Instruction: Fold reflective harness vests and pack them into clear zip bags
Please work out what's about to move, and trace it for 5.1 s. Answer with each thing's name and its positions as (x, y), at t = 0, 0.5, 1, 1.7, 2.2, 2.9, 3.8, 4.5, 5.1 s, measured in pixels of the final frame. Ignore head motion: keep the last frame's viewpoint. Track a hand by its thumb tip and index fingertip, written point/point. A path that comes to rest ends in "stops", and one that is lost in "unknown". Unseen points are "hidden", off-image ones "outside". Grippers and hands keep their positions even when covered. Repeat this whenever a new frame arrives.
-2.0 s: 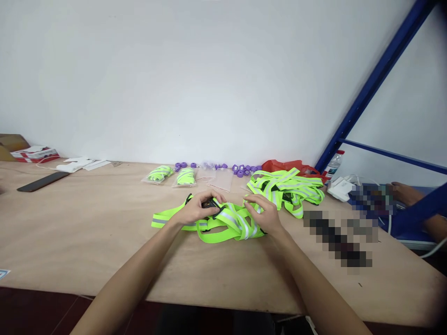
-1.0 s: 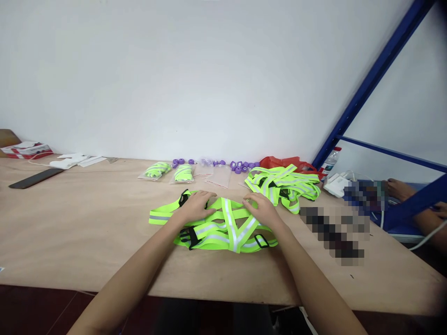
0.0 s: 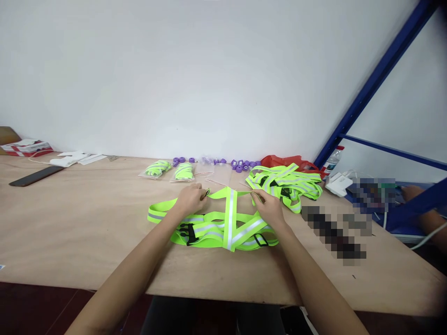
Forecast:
neon yellow reflective harness vest: (230, 221) (227, 224) (228, 225) (229, 221) (223, 213) (234, 220) (233, 218) (235, 211) (236, 217)
left hand: (205, 198)/(201, 203) (208, 207)/(203, 204) (230, 243)/(238, 221) (222, 203)/(216, 212) (209, 187)/(209, 190) (225, 225)/(238, 210) (225, 206)/(222, 216) (247, 215)/(241, 207) (243, 218)/(234, 216)
right hand: (253, 194)/(250, 194) (255, 201)/(253, 205) (242, 243)/(235, 242) (279, 224)/(282, 233) unknown

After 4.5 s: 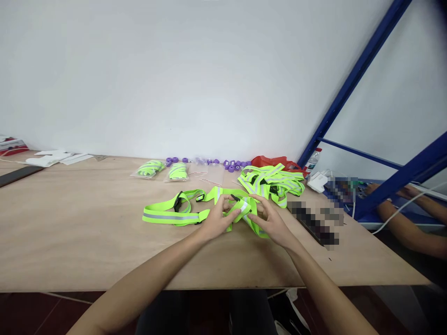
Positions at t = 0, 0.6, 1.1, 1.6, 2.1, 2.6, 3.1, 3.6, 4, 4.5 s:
neon yellow reflective harness vest: (230, 207) (231, 212) (230, 213) (218, 214) (217, 213) (219, 204) (219, 204) (218, 203) (219, 215) (220, 214)
left hand: (242, 209)/(236, 203) (238, 212)/(229, 211) (239, 227)/(234, 221) (194, 192)/(191, 187) (192, 190)/(183, 195) (189, 211)/(185, 207) (193, 198)/(191, 197) (187, 192)/(188, 179) (192, 195)/(192, 180) (195, 201)/(201, 196)
right hand: (249, 213)/(247, 197) (245, 225)/(246, 206) (267, 229)/(263, 224) (270, 211)/(266, 209) (209, 213)/(207, 214) (203, 222)/(198, 222) (204, 222)/(198, 222) (205, 223)/(199, 223) (216, 201)/(212, 203) (219, 196)/(220, 194)

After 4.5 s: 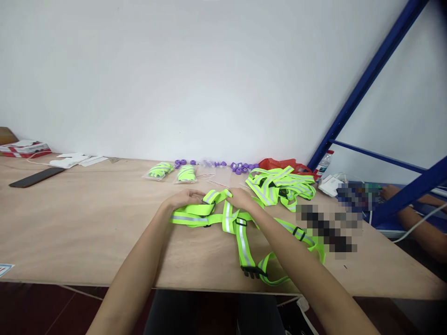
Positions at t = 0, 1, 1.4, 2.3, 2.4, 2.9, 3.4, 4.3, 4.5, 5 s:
neon yellow reflective harness vest: (228, 216) (248, 197) (253, 193) (245, 204) (245, 204) (239, 205) (231, 200) (220, 196) (223, 195) (232, 189)
left hand: (204, 203)/(209, 198) (197, 182)/(196, 179) (195, 179)/(192, 174) (214, 192)/(215, 199) (219, 190)/(220, 198) (237, 180)/(232, 192) (230, 179)/(222, 190) (208, 162)/(204, 176) (208, 162)/(206, 172) (202, 159)/(201, 151)
right hand: (227, 198)/(228, 196) (265, 171)/(263, 166) (272, 160)/(273, 158) (252, 178)/(244, 171) (251, 180)/(242, 172) (242, 194)/(237, 187) (245, 216)/(243, 209) (253, 203)/(250, 207) (269, 198)/(259, 202) (296, 185)/(296, 193)

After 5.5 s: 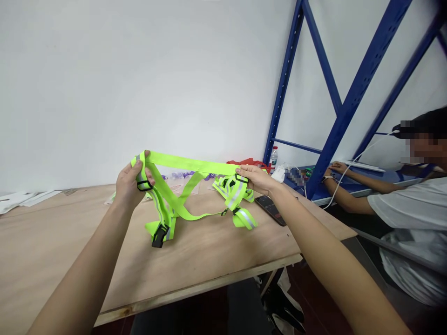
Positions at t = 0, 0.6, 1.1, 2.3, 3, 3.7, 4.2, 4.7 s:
neon yellow reflective harness vest: (185, 195) (176, 198) (191, 217) (184, 220) (210, 222) (200, 224) (203, 228) (208, 228)
left hand: (144, 159)/(150, 153) (149, 150)/(157, 156) (194, 187)/(193, 187) (155, 248)/(145, 261) (165, 219)/(165, 210) (179, 255)/(175, 252) (192, 210)/(181, 217) (196, 219)/(193, 214)
right hand: (234, 171)/(232, 172) (223, 190)/(225, 194) (208, 219)/(215, 224) (202, 215)/(201, 217) (240, 176)/(237, 171) (248, 200)/(247, 207) (225, 194)/(232, 197) (218, 192)/(218, 190)

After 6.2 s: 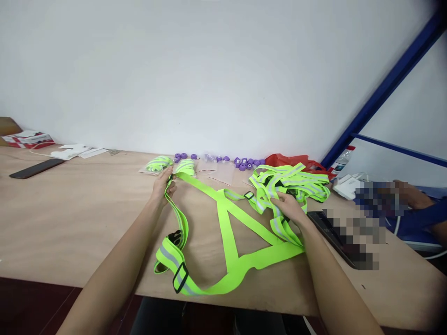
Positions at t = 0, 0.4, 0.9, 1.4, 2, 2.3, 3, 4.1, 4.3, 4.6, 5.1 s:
neon yellow reflective harness vest: (228, 233) (225, 236) (225, 238) (223, 245) (219, 241) (218, 243) (219, 239) (219, 238) (221, 243) (218, 240) (215, 238)
left hand: (177, 167)/(175, 170) (188, 195)/(187, 195) (241, 199)/(236, 202) (270, 205)/(261, 205) (255, 194)/(252, 193) (248, 186)/(246, 190) (255, 186)/(257, 204) (254, 183)/(246, 182) (252, 213)/(241, 218) (203, 232)/(198, 240) (156, 240)/(156, 239)
right hand: (270, 198)/(269, 201) (277, 189)/(280, 200) (267, 215)/(271, 211) (261, 192)/(260, 187) (251, 201)/(251, 193) (258, 196)/(254, 191) (273, 187)/(271, 183) (275, 224)/(269, 212) (286, 233)/(276, 220) (293, 245)/(287, 232) (295, 251)/(287, 238)

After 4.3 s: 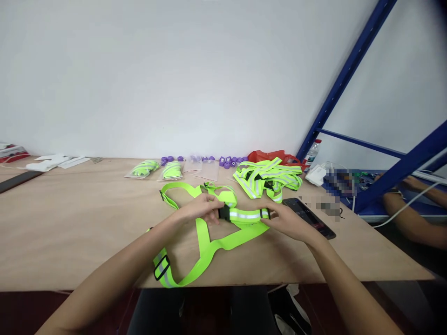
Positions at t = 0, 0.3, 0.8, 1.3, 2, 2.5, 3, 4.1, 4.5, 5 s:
neon yellow reflective harness vest: (203, 233) (200, 229) (198, 229) (198, 228) (199, 220) (202, 216) (202, 224) (209, 226) (211, 224) (208, 211)
left hand: (229, 203)/(221, 208) (184, 223)/(181, 232) (141, 236)/(142, 236) (153, 265)/(155, 251) (133, 194)/(128, 193) (110, 211)/(108, 209) (170, 257)/(180, 236) (222, 301)/(231, 259) (230, 305)/(234, 261) (236, 243)/(239, 226)
right hand: (260, 218)/(253, 208) (266, 226)/(262, 217) (269, 232)/(263, 223) (268, 232)/(264, 222) (277, 232)/(272, 221) (284, 234)/(282, 222) (252, 245)/(244, 234) (281, 237)/(278, 225) (288, 245)/(285, 233) (245, 198)/(245, 200)

